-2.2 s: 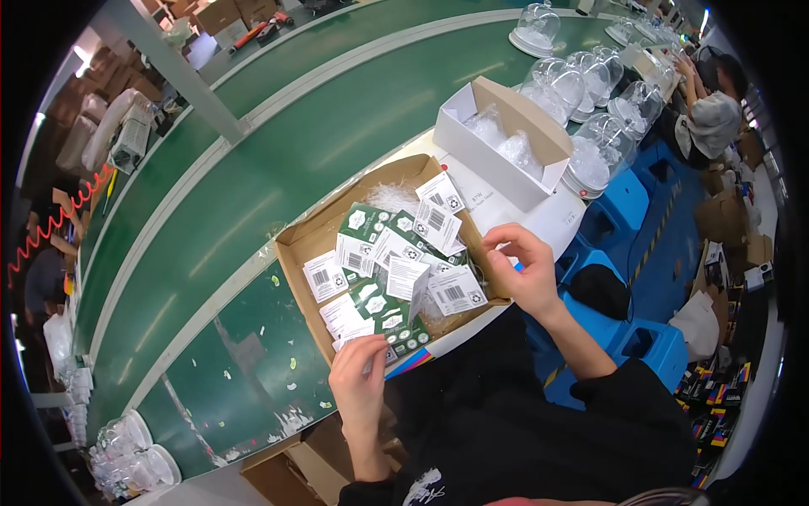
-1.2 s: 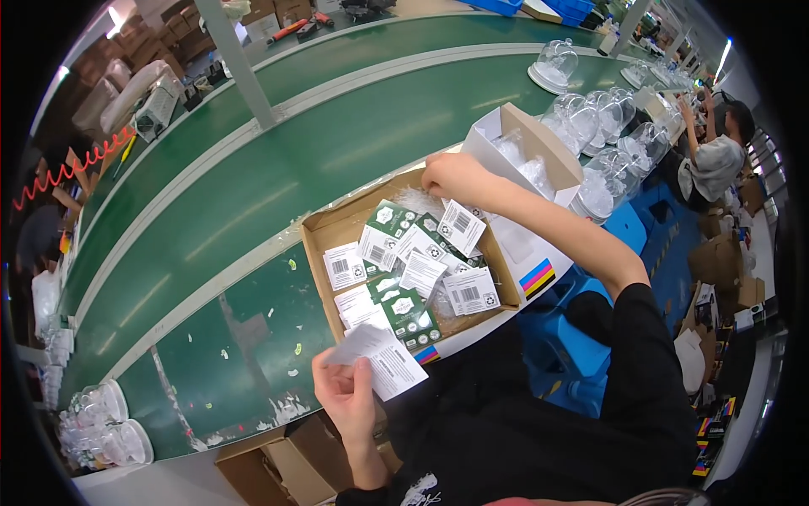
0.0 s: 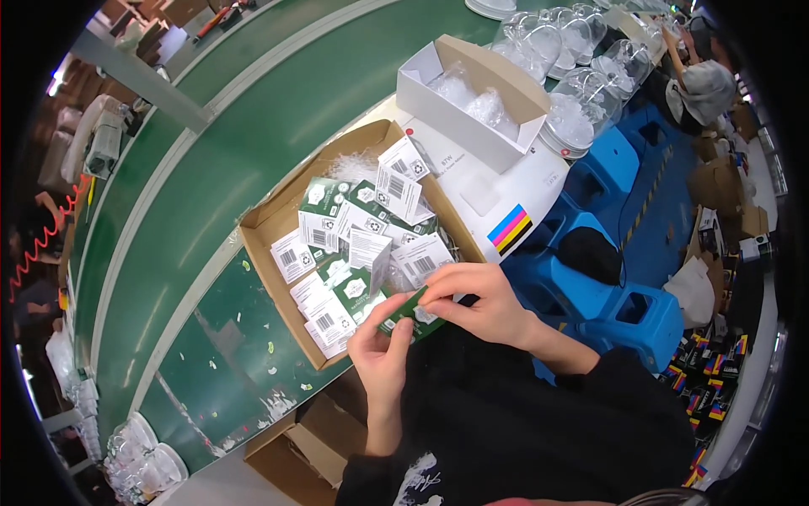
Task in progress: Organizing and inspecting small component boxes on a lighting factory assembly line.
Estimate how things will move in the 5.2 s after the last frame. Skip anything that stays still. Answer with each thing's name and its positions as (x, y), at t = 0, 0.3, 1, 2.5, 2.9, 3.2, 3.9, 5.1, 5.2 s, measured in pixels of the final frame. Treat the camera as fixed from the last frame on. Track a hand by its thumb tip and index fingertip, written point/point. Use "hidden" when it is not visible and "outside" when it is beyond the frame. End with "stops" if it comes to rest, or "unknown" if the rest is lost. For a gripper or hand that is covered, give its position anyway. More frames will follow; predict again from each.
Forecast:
green and white hang tag: (416, 314) (426, 314) (429, 315) (429, 336) (413, 319) (411, 317) hidden hidden hidden
left hand: (408, 322)/(397, 295) (417, 323)/(411, 299) (422, 326)/(416, 301) (402, 306)/(408, 308) (386, 298)/(387, 289) (381, 294)/(383, 290) (393, 297)/(394, 288) (402, 303)/(391, 288) (400, 305)/(391, 290)
right hand: (429, 310)/(426, 302) (444, 291)/(439, 282) (442, 293)/(445, 284) (433, 315)/(427, 305) (434, 324)/(421, 312) (424, 312)/(409, 300) (429, 299)/(418, 288) (429, 317)/(416, 308) (428, 317)/(416, 308)

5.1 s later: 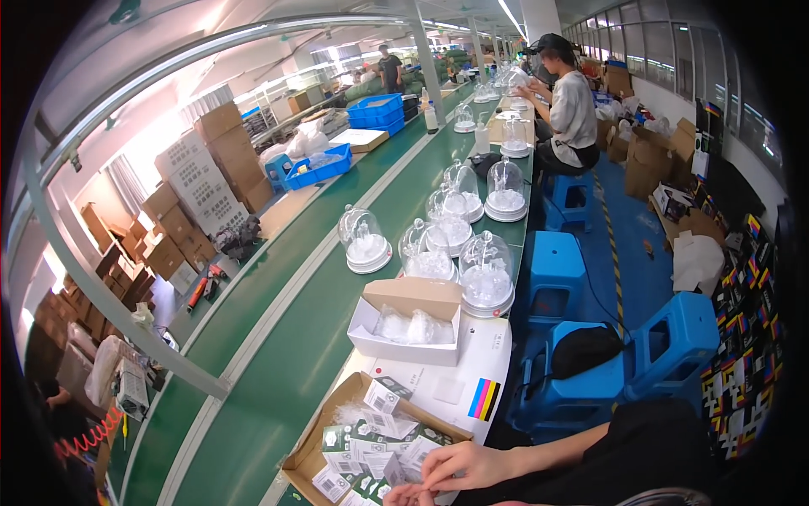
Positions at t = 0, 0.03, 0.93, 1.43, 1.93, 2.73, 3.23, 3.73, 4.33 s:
left hand: (428, 488)/(415, 481) (427, 490)/(415, 483) (427, 493)/(422, 491) (422, 493)/(416, 490) (428, 492)/(421, 486) (431, 491)/(422, 481) (345, 497)/(341, 493) (350, 491)/(346, 489) (362, 489)/(356, 486)
right hand: (439, 489)/(427, 487) (438, 489)/(427, 487) (440, 490)/(431, 488) (435, 490)/(428, 489) (435, 489)/(428, 485) (444, 494)/(440, 487) (425, 452)/(425, 451) (429, 442)/(431, 439) (429, 435)/(431, 435)

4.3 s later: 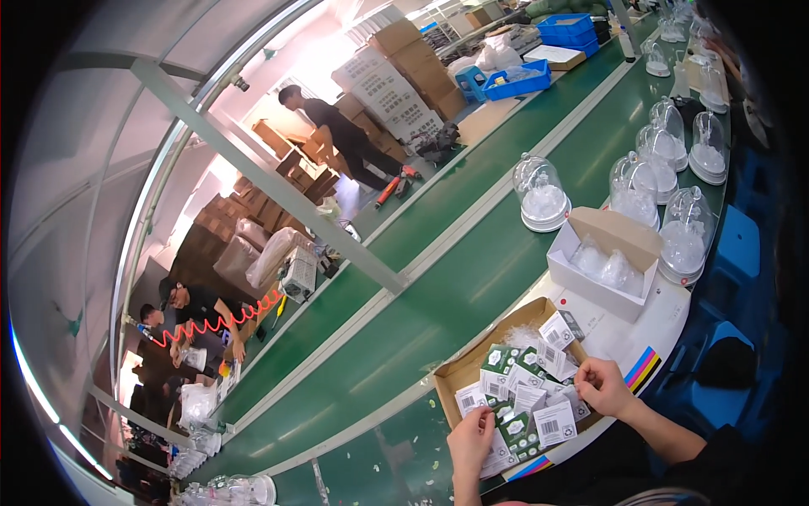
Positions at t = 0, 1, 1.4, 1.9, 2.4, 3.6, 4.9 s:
green and white hang tag: hidden hidden hidden hidden hidden (550, 434) (539, 413)
left hand: (493, 415)/(489, 410) (493, 415)/(489, 409) (494, 414)/(490, 408) (495, 414)/(491, 408) (495, 415)/(492, 408) (553, 435)/(551, 398) (524, 417)/(533, 389)
right hand: (579, 386)/(581, 386) (581, 384)/(584, 384) (581, 383)/(584, 383) (582, 383)/(585, 383) (584, 381)/(587, 380) (565, 422)/(572, 419) (556, 393)/(564, 386)

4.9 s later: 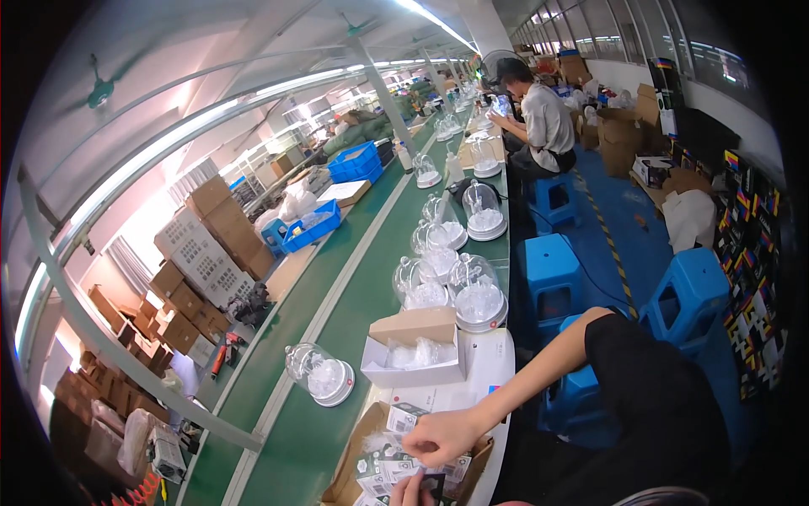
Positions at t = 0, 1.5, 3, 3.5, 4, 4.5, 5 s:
green and white hang tag: (431, 486) (253, 388) hidden hidden (225, 374) (218, 379) (206, 390)
clear dome lamp with white base: (321, 376) (282, 392) (246, 382) (241, 375) (237, 382) (228, 388) (218, 405)
left hand: (423, 496)/(409, 472) (283, 368)/(280, 364) (230, 359)/(229, 363) (228, 367)/(223, 369) (277, 400)/(253, 408) (269, 399)/(266, 401) (299, 408)/(276, 407)
right hand: (425, 463)/(428, 455) (288, 359)/(295, 361) (358, 385)/(335, 360) (361, 393)/(337, 367) (357, 396)/(333, 369) (357, 399)/(332, 373) (353, 403)/(329, 376)

